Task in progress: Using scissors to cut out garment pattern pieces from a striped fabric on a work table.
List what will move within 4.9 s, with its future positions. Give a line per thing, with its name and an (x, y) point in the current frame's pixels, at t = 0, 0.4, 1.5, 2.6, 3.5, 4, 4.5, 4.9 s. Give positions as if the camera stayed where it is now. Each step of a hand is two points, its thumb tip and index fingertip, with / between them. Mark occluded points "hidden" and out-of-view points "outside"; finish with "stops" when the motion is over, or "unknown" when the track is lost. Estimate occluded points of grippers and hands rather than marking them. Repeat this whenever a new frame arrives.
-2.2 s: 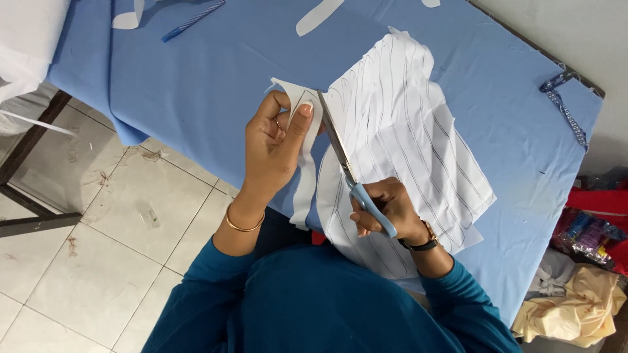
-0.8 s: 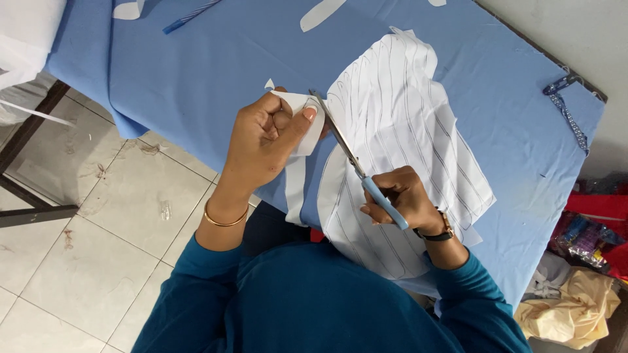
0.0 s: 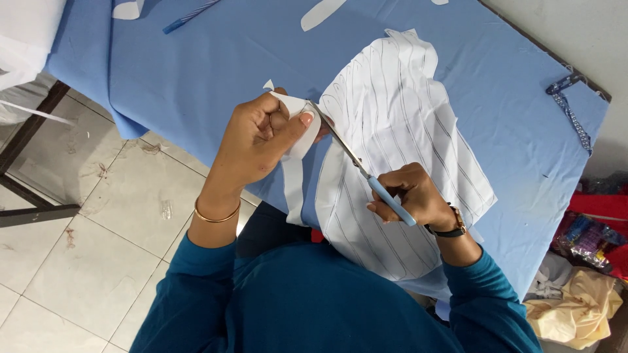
scissors with light blue handles: (364, 172) (366, 171) (361, 174) (352, 147) (448, 155) (426, 158) (360, 192) (349, 193)
long white fabric strip: (293, 157) (291, 158) (286, 163) (322, 216) (324, 106) (330, 106) (317, 91) (326, 93)
white fabric sheet with drawn stripes: (403, 155) (402, 154) (398, 156) (381, 154) stops
left hand: (302, 118)/(291, 133) (303, 120)/(291, 135) (297, 132)/(283, 143) (335, 222)/(332, 190) (284, 143)/(286, 131) (363, 202)/(367, 178) (312, 123)/(308, 94) (330, 125)/(323, 96)
right hand: (366, 206)/(380, 209) (370, 207)/(383, 208) (365, 210)/(380, 210) (337, 207)/(344, 195) (404, 187)/(416, 183) (366, 196)/(381, 198) (348, 252)/(347, 230) (338, 257)/(343, 237)

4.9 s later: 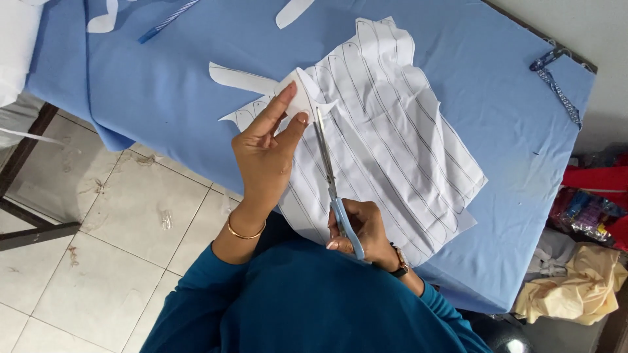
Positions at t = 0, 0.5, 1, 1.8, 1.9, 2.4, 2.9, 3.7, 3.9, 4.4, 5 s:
scissors with light blue handles: (332, 186) (335, 184) (336, 187) (335, 188) (335, 189) (334, 188) (333, 190) (334, 192) (334, 197) stops
long white fabric strip: (294, 86) (297, 92) (298, 95) (295, 94) (294, 93) (291, 94) (290, 99) (296, 115) (290, 107) (278, 103) (284, 108)
left hand: (302, 119)/(291, 90) (315, 129)/(300, 97) (320, 133)/(304, 101) (316, 136)/(298, 101) (317, 136)/(298, 100) (314, 140)/(294, 102) (314, 148)/(296, 109) (312, 158)/(290, 104) (297, 144)/(290, 102) (296, 140)/(271, 93) (307, 147)/(280, 97)
right hand: (324, 251)/(330, 230) (323, 240)/(332, 230) (322, 239)/(332, 230) (326, 231)/(336, 236) (325, 231)/(335, 236) (325, 234)/(336, 239) (324, 234)/(335, 240) (328, 236)/(336, 241) (328, 241)/(338, 246) (326, 248)/(338, 251) (324, 245)/(337, 248)

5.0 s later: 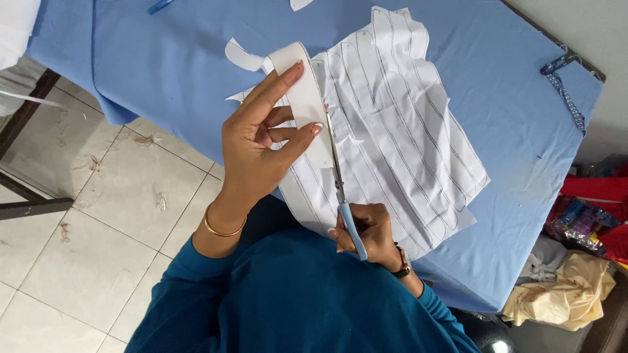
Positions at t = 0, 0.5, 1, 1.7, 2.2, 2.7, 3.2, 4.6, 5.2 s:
long white fabric strip: (300, 83) (308, 91) (312, 96) (314, 104) (319, 106) (323, 117) (309, 102) (316, 103) (318, 109)
left hand: (319, 127)/(297, 71) (323, 134)/(304, 79) (325, 138)/(308, 84) (328, 146)/(313, 95) (333, 149)/(320, 97) (332, 158)/(325, 111) (311, 131)/(300, 83) (328, 143)/(307, 86) (329, 147)/(308, 90)

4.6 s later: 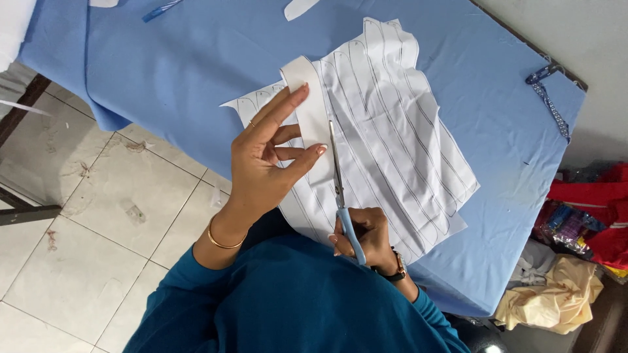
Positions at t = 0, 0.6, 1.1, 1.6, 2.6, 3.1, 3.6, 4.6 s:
long white fabric strip: (310, 110) (312, 116) (318, 123) (320, 133) (321, 138) (283, 112) (299, 126) (297, 114)
left hand: (322, 149)/(302, 94) (323, 153)/(302, 98) (327, 159)/(309, 106) (329, 167)/(313, 115) (328, 175)/(309, 115) (180, 111)/(136, 38) unknown

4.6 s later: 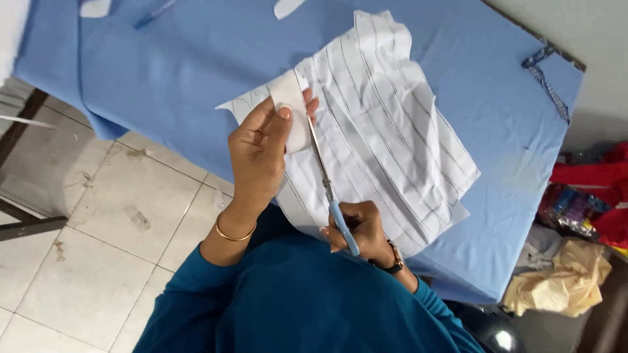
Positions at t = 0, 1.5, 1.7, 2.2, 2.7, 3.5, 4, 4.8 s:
long white fabric strip: (292, 114) (313, 122) (312, 122) (313, 125) (311, 125) (306, 113) (310, 120) (312, 128)
left hand: (287, 109)/(294, 88) (310, 120)/(314, 92) (311, 120)/(316, 95) (311, 124)/(313, 97) (310, 127)/(313, 98) (304, 120)/(308, 88) (309, 124)/(314, 91) (314, 135)/(316, 103)

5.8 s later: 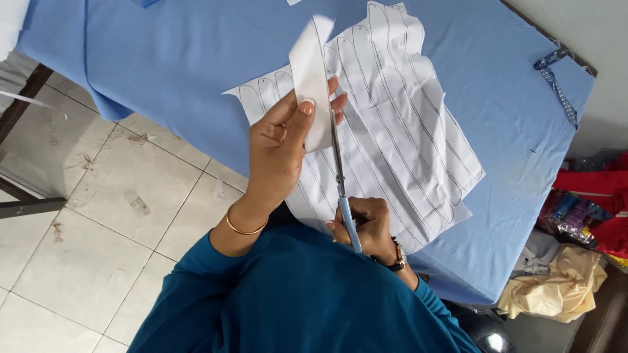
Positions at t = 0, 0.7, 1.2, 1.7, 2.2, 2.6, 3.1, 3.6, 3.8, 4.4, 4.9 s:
long white fabric strip: (312, 93) (317, 103) (322, 105) (326, 104) (327, 102) (327, 105) (327, 112) (329, 117) stops
left hand: (308, 104)/(317, 77) (313, 114)/(321, 84) (323, 116)/(324, 82) (330, 112)/(328, 78) (330, 112)/(329, 80) (333, 117)/(331, 83) (333, 124)/(333, 89) (332, 131)/(331, 98) (334, 133)/(333, 100) (332, 134)/(332, 103) (331, 141)/(328, 109)

